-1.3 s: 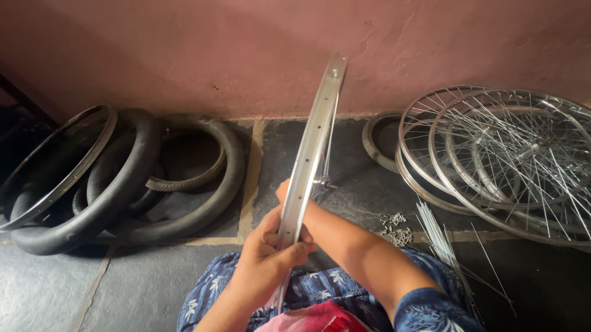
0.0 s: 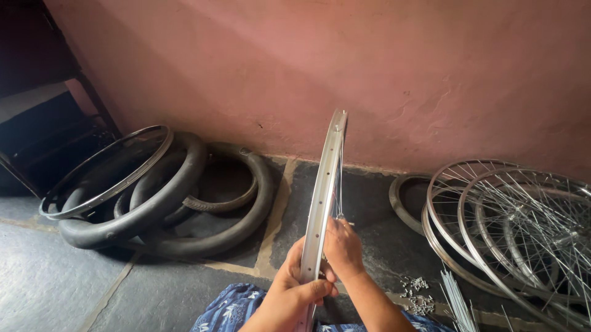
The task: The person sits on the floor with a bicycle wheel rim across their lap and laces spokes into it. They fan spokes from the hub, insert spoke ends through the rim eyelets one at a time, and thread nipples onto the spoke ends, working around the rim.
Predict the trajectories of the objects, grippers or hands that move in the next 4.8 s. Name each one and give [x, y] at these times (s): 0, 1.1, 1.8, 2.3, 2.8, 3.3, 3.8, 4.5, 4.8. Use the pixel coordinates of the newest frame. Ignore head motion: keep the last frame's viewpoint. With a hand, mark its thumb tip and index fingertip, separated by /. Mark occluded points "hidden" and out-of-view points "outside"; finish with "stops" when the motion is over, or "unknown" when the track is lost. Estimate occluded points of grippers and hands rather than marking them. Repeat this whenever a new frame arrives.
silver bicycle wheel rim: [323, 203] [327, 213] [335, 216] [337, 217] [340, 212] [334, 203] [339, 200] [335, 200] [345, 205]
metal wheel hub with spokes: [340, 221] [342, 226] [341, 226] [345, 228] [328, 225] [342, 216] [347, 213] [343, 213] [330, 216]
left hand: [327, 288]/[322, 237] [339, 293]/[326, 238] [344, 296]/[331, 248] [344, 298]/[333, 246] [341, 275]/[350, 242] [336, 264]/[342, 237] [340, 266]/[346, 239] [340, 264]/[344, 237] [348, 265]/[351, 239]
right hand: [327, 228]/[323, 222] [330, 243]/[321, 236] [329, 273]/[327, 239] [328, 258]/[330, 241] [357, 250]/[359, 239] [417, 298]/[420, 289] [403, 290]/[408, 285] [406, 277]/[407, 274] [378, 249]/[377, 242]

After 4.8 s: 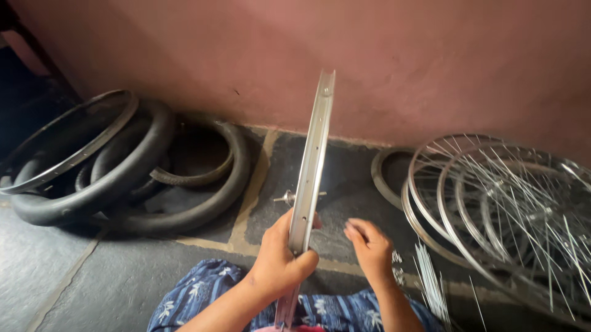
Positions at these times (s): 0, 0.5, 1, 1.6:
small metal spoke nipple: [348, 224] [294, 237] [296, 242] [298, 246]
left hand: [309, 251]/[314, 222] [311, 258]/[309, 223] [310, 263]/[306, 232] [312, 274]/[310, 232]
right hand: [349, 228]/[350, 220] [305, 244]/[297, 234] [296, 257]/[287, 238] [284, 266]/[301, 245]

